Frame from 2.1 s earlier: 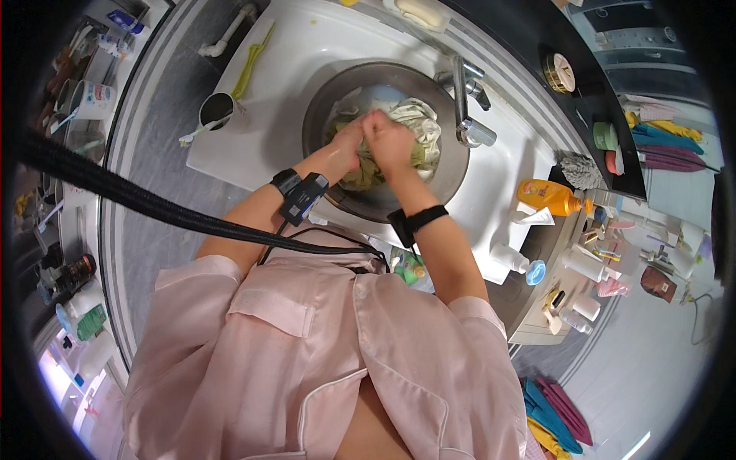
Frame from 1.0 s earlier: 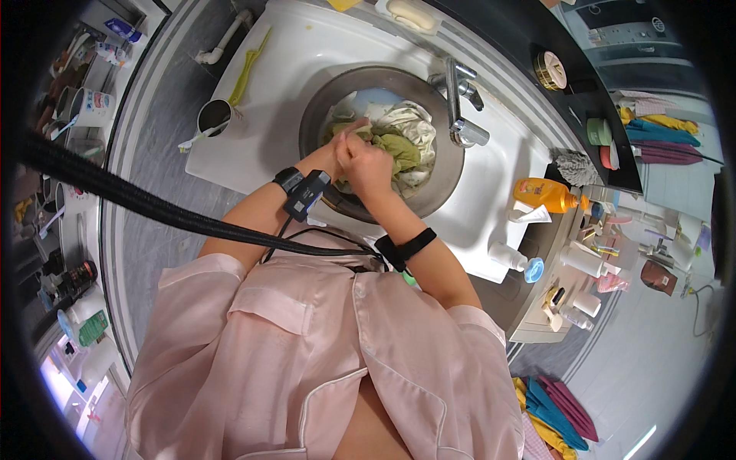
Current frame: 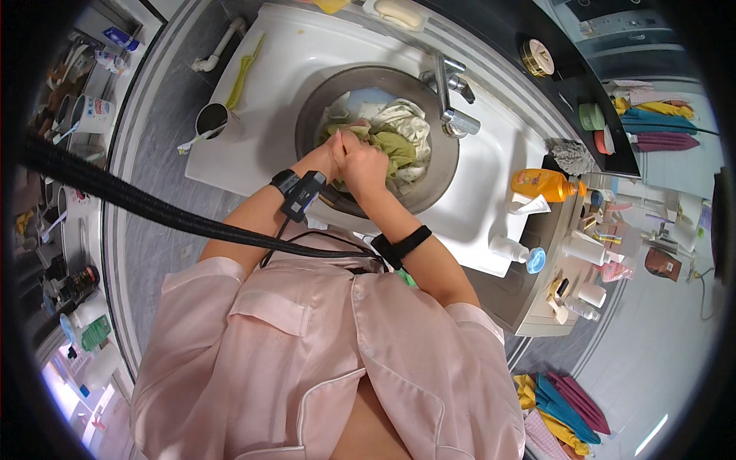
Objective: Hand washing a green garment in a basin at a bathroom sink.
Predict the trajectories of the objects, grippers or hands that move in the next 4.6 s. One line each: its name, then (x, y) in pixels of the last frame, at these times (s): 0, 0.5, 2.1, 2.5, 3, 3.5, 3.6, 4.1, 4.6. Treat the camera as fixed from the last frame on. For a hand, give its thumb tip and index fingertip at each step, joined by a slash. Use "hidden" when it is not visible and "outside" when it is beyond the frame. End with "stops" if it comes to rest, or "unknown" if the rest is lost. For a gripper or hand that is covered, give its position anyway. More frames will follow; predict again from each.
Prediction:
green garment: (389, 149) (380, 152) (374, 163) (391, 153) (392, 152) (393, 151) (371, 165) (399, 154) (402, 154)
right hand: (344, 133)/(352, 141) (425, 117)/(425, 123) (366, 116)/(370, 130) (338, 134)/(347, 150) (347, 135)/(356, 147) (347, 135)/(354, 147) (372, 119)/(375, 133) (355, 126)/(362, 140) (361, 124)/(366, 138)

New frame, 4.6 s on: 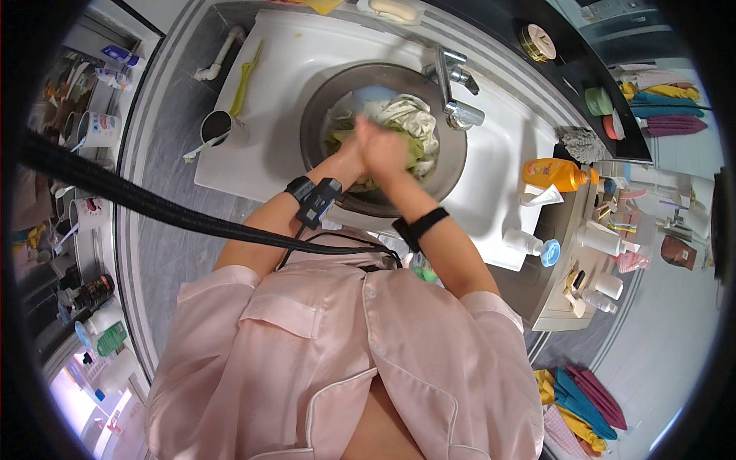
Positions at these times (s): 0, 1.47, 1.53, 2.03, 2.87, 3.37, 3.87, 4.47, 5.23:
green garment: (406, 149) (401, 150) (376, 162) (379, 164) (400, 152) (398, 151) (391, 150) stops
left hand: (372, 140)/(378, 141) (374, 123)/(387, 132) (375, 119)/(388, 129) (381, 128)/(395, 138) (369, 136)/(372, 133) (367, 122)/(376, 132) (344, 131)/(353, 138) (372, 131)/(371, 129) (359, 148)/(355, 142)
right hand: (361, 122)/(368, 135) (352, 133)/(361, 147) (377, 114)/(383, 131) (385, 117)/(389, 133) (338, 137)/(346, 149) (337, 137)/(347, 147) (331, 139)/(340, 149) (434, 120)/(424, 124) (421, 119)/(412, 119)

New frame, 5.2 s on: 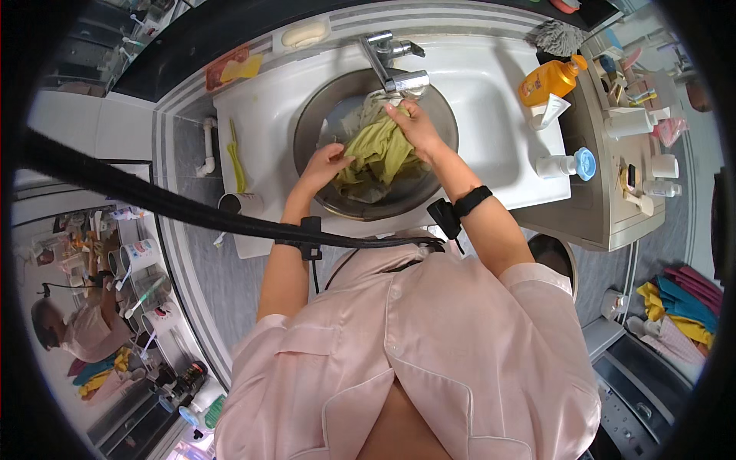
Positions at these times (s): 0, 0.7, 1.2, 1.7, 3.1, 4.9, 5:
green garment: (378, 149) (381, 151) (393, 142) (375, 160) (396, 145) (375, 161) (374, 159)
left hand: (354, 158)/(350, 155) (362, 125)/(375, 124) (363, 147)/(354, 135) (366, 135)/(372, 133) (346, 135)/(355, 134) (360, 132)/(368, 133) (364, 125)/(375, 127)
right hand: (387, 106)/(383, 109) (357, 102)/(363, 105) (334, 121)/(341, 124) (358, 112)/(362, 110) (339, 134)/(343, 132) (347, 112)/(353, 112) (356, 104)/(363, 106)

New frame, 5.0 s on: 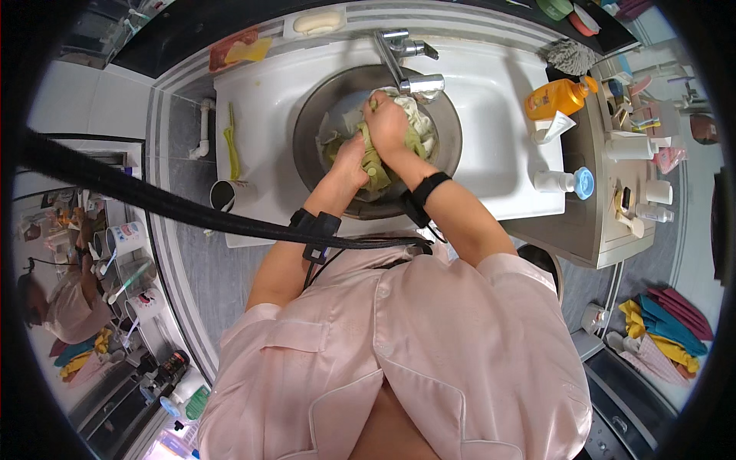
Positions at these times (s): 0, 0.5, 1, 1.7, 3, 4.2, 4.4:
green garment: (375, 161) (397, 147) (372, 165) (398, 149) (395, 150) (370, 155) (365, 153)
left hand: (368, 126)/(378, 129) (349, 124)/(360, 125) (360, 131)/(366, 129) (352, 127)/(361, 126) (347, 131)/(360, 131) (358, 133)/(352, 136) (333, 127)/(337, 129)
right hand: (363, 104)/(369, 106) (339, 120)/(347, 121) (352, 113)/(357, 114) (340, 125)/(345, 124) (339, 126)/(344, 126) (364, 129)/(369, 123) (361, 126)/(368, 119)

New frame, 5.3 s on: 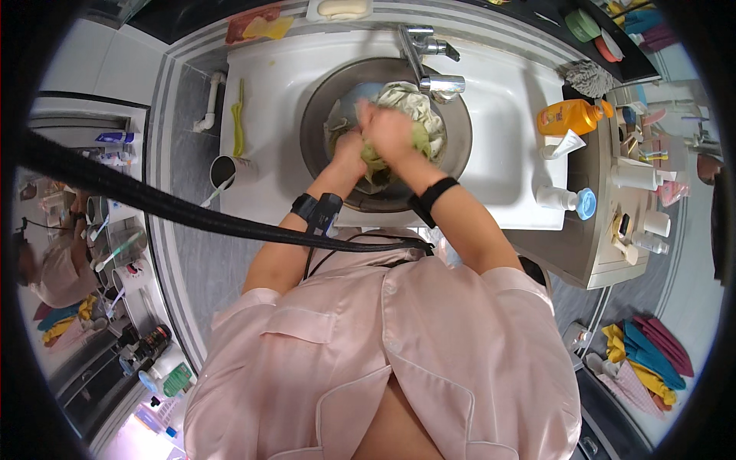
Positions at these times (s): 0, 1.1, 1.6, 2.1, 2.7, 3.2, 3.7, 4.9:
green garment: (384, 152) (370, 145) (366, 155) (386, 127) (360, 142) (373, 148) (383, 135) (384, 137)
left hand: (356, 130)/(369, 129) (348, 105)/(350, 99) (360, 110)/(364, 95) (352, 151)/(346, 129) (324, 111)/(324, 107) (337, 91)/(352, 95) (350, 110)/(378, 116) (363, 124)/(376, 117)
right hand: (346, 116)/(359, 126) (376, 123)/(384, 109) (377, 147)/(375, 121) (399, 99)/(403, 68) (405, 153)/(407, 131) (359, 124)/(358, 86) (324, 167)/(339, 155) (363, 117)/(366, 112)

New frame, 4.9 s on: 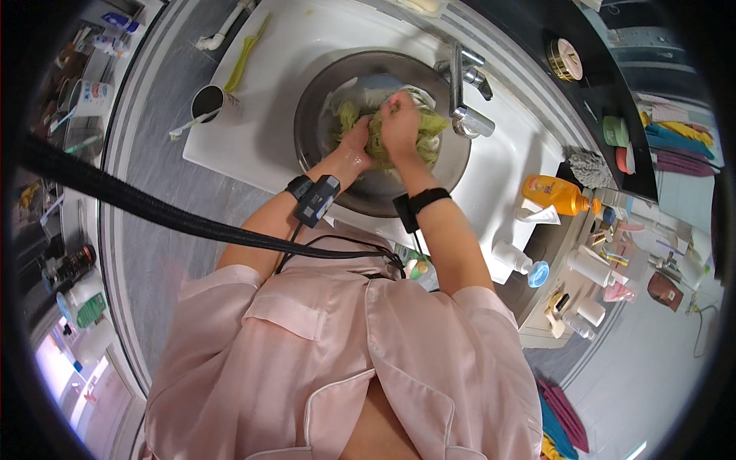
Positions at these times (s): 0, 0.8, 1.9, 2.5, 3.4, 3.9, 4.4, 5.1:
green garment: (383, 138) (368, 120) (336, 133) (397, 143) (391, 143) (389, 139) (386, 137) (361, 132)
yellow soap bar: outside outside outside (336, 105) (372, 102) hidden hidden (373, 57)
left hand: (369, 116)/(384, 115) (342, 97)/(368, 107) (317, 113)/(345, 114) (342, 119)/(359, 116) (341, 116)/(358, 118) (325, 108)/(352, 109) (311, 101)/(348, 105) (315, 102)/(345, 109)
right hand: (375, 110)/(380, 108) (378, 76)/(389, 84) (325, 4)/outside (343, 106)/(350, 95) (355, 99)/(374, 95) (332, 94)/(341, 99) (323, 95)/(337, 98) (415, 34)/(369, 42)

